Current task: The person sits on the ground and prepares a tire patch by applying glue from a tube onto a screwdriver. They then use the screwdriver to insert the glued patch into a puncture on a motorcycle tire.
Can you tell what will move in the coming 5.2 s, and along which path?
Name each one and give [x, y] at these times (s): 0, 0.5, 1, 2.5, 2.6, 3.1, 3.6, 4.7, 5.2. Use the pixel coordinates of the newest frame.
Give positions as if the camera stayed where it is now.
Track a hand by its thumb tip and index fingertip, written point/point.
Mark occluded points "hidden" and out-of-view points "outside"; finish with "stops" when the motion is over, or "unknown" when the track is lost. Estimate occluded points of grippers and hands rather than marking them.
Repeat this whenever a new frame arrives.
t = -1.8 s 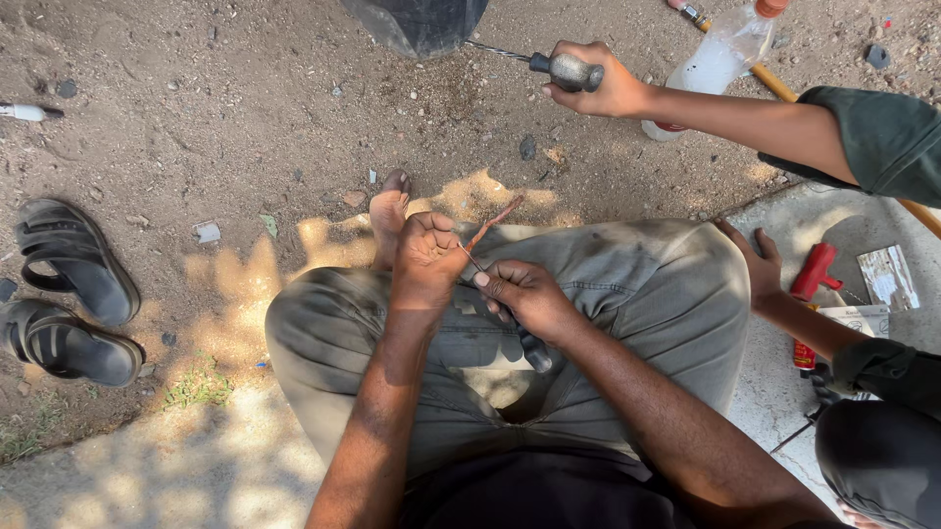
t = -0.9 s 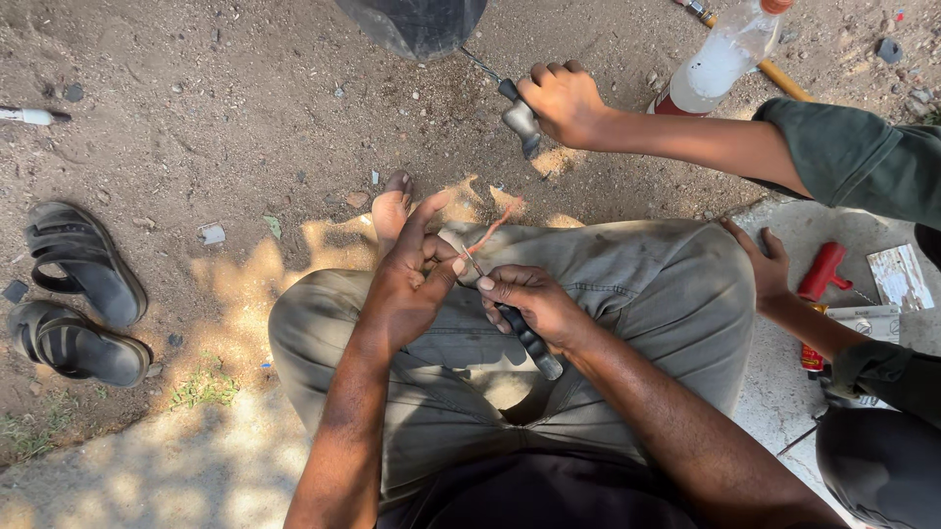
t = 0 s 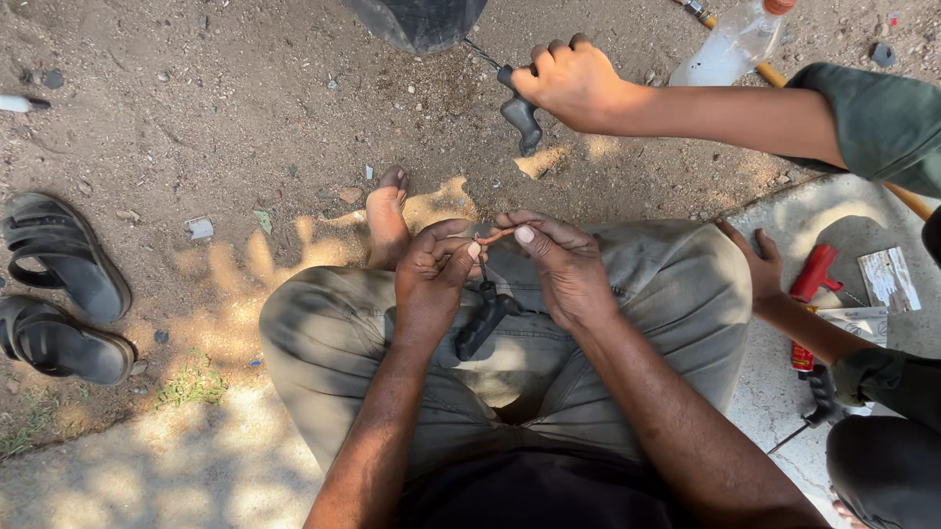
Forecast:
black T-handle plug insertion tool: [484, 316] [494, 229] [513, 233] [512, 341] [509, 345] [503, 357] stops
reddish-brown tire plug strip: [494, 237] [509, 227] [516, 237] [523, 236] [522, 237] [516, 245] stops
left hand: [473, 245]/[467, 224] [487, 236]/[485, 225] [507, 232]/[509, 228] [521, 246]/[537, 250] [531, 258]/[539, 259] [528, 270]/[520, 251] [525, 263]/[518, 250] [530, 271]/[521, 256] [526, 272]/[520, 250]
right hand: [524, 231]/[514, 215] [550, 230]/[550, 203] [532, 237]/[526, 235] [533, 234]/[532, 232] [535, 238]/[530, 235] [530, 243]/[529, 243] [551, 222]/[529, 228] [533, 239]/[532, 240] [529, 242]/[523, 238]

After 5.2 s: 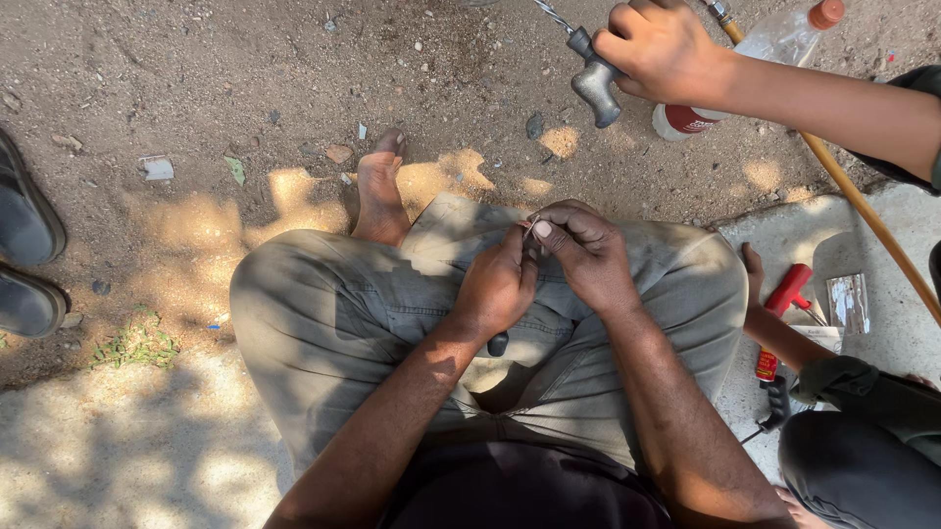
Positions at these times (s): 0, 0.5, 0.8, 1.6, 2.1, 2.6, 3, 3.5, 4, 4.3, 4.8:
left hand: [531, 259]/[527, 235] [526, 254]/[530, 236] [529, 255]/[528, 236] [529, 262]/[522, 238] [525, 256]/[525, 237] [522, 246]/[526, 243] [523, 255]/[525, 246] [525, 259]/[521, 238] [520, 252]/[519, 227] [509, 232]/[508, 210] [524, 243]/[526, 226]
right hand: [542, 229]/[536, 224] [547, 222]/[538, 220] [541, 222]/[538, 227] [537, 221]/[536, 221] [537, 221]/[532, 223] [581, 203]/[534, 203] [538, 221]/[531, 226] [534, 223]/[531, 222] [527, 223]/[518, 218] [564, 231]/[530, 189] [539, 219]/[531, 205]

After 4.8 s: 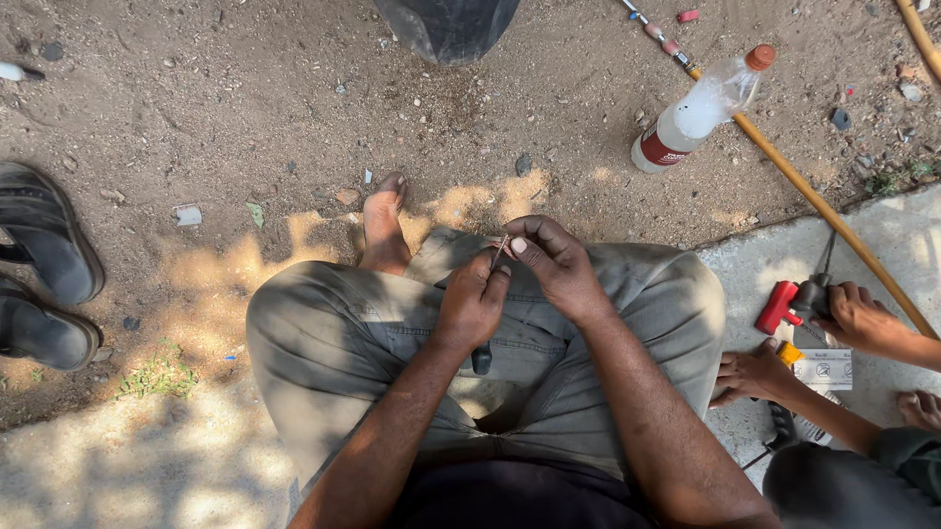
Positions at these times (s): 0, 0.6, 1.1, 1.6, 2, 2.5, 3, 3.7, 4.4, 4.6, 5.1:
black T-handle plug insertion tool: [481, 354] [486, 359] [484, 362] [482, 247] [475, 238] [481, 240] [483, 244] [473, 248] [429, 313] [430, 318] [429, 333]
reddish-brown tire plug strip: [501, 244] [497, 248] [495, 250] [493, 234] [471, 227] [469, 231] [473, 234] [463, 233] [426, 267] stops
left hand: [505, 267]/[507, 252] [512, 275]/[503, 267] [508, 276]/[503, 264] [487, 253]/[488, 233] [481, 241]/[472, 240] [486, 243]/[484, 250] [485, 256]/[479, 255] [479, 248]/[484, 250] [419, 268]/[423, 262] [414, 272]/[416, 267] [409, 270]/[403, 240]
right hand: [519, 246]/[511, 233] [512, 248]/[509, 247] [508, 251]/[500, 250] [539, 229]/[537, 204] [504, 240]/[504, 218] [496, 230]/[492, 226] [498, 236]/[501, 236] [487, 231]/[483, 228] [434, 269]/[434, 252] [423, 275]/[424, 265] [423, 273]/[433, 262]

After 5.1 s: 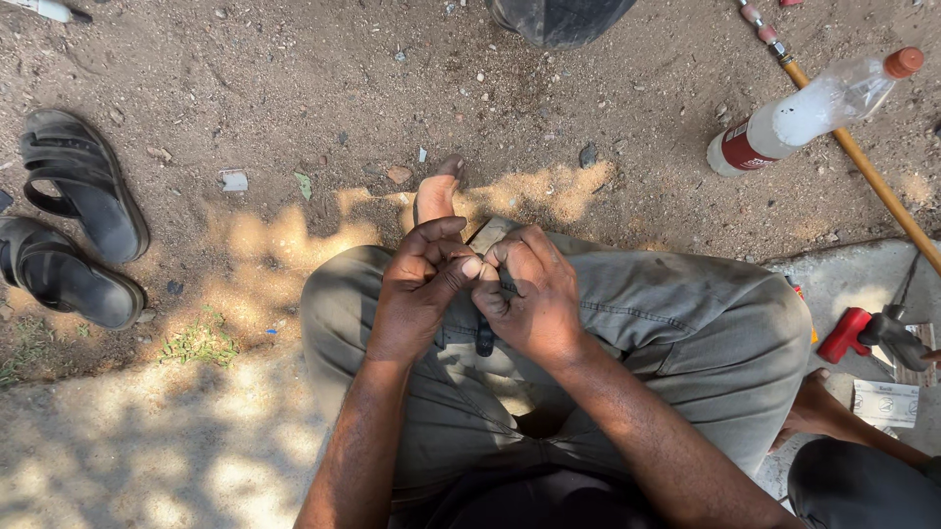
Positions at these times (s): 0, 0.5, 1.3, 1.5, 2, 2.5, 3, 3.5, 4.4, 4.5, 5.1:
black T-handle plug insertion tool: [484, 332] [488, 312] [491, 329] [488, 325] [489, 314] [495, 314] [493, 329] [492, 329] [528, 250] stops
reddish-brown tire plug strip: [482, 266] [478, 261] [480, 261] [482, 259] [477, 256] [475, 253] [499, 243] [501, 237] [520, 230] stops
left hand: [468, 263]/[464, 230] [460, 258]/[463, 245] [468, 262]/[476, 251] [477, 262]/[479, 251] [471, 260]/[476, 244] [495, 273]/[482, 226] [514, 263]/[508, 235] [520, 260]/[518, 242] [527, 256]/[530, 257] [524, 253]/[530, 259] [525, 259]/[529, 265]
right hand: [483, 268]/[497, 258] [496, 265]/[490, 242] [481, 262]/[498, 253] [484, 263]/[501, 257] [487, 269]/[486, 253] [499, 250]/[505, 250] [523, 241]/[527, 246] [520, 245]/[517, 237] [546, 248]/[548, 244] [551, 243]/[536, 233] [535, 247]/[538, 242]

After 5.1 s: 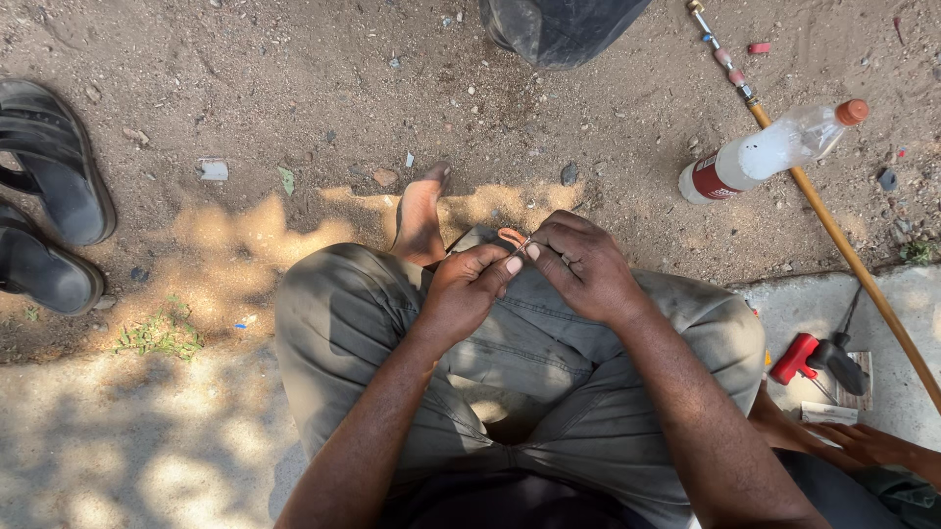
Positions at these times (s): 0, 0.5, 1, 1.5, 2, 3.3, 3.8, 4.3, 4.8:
black T-handle plug insertion tool: [518, 254] [509, 244] [457, 321] [462, 325] [493, 245] [528, 329] [539, 342] stops
reddish-brown tire plug strip: [513, 237] [509, 232] [488, 219] [489, 222] [502, 225] [491, 210] [518, 218] stops
left hand: [517, 264]/[520, 271] [508, 255]/[514, 258] [488, 240]/[496, 244] [497, 247]/[488, 235] [501, 253]/[483, 237] [518, 244]/[523, 226] [522, 262]/[504, 196] [510, 248]/[475, 176] [513, 258]/[483, 178]
right hand: [528, 252]/[532, 248] [534, 253]/[533, 246] [522, 244]/[515, 214] [506, 234]/[498, 224] [517, 234]/[511, 227] [503, 289]/[495, 281] [525, 302]/[516, 296] [533, 302]/[516, 300] [533, 299]/[517, 295]

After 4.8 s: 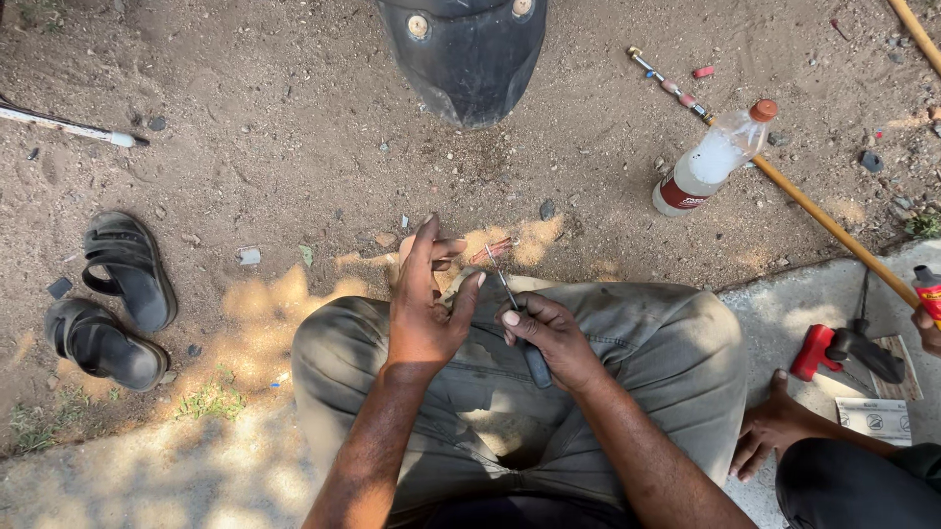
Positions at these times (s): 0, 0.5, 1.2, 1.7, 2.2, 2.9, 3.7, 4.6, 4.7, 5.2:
black T-handle plug insertion tool: [534, 360] [519, 356] [538, 380] stops
reddish-brown tire plug strip: [490, 251] [489, 280] [489, 317] stops
red and yellow glue tube: [931, 298] [931, 298] [900, 285] [597, 207] [580, 179] [534, 201] [522, 203] [526, 187] [538, 182] [524, 196]
left hand: [476, 280]/[430, 221] [496, 315]/[472, 272] [469, 296]/[450, 261] [461, 158]/[424, 135] [459, 163]/[428, 134] [484, 179]/[471, 154] [479, 175]/[466, 154] [473, 182]/[472, 174] [503, 203]/[503, 198] [502, 207]/[494, 207]
right hand: [510, 315]/[499, 317] [514, 359]/[515, 323] [867, 301]/[890, 275] [553, 187]/[557, 190] [537, 192]/[537, 172] [509, 227]/[507, 211] [492, 235]/[497, 214] [499, 223]/[500, 194] [501, 222]/[508, 189] [799, 346]/[797, 341]

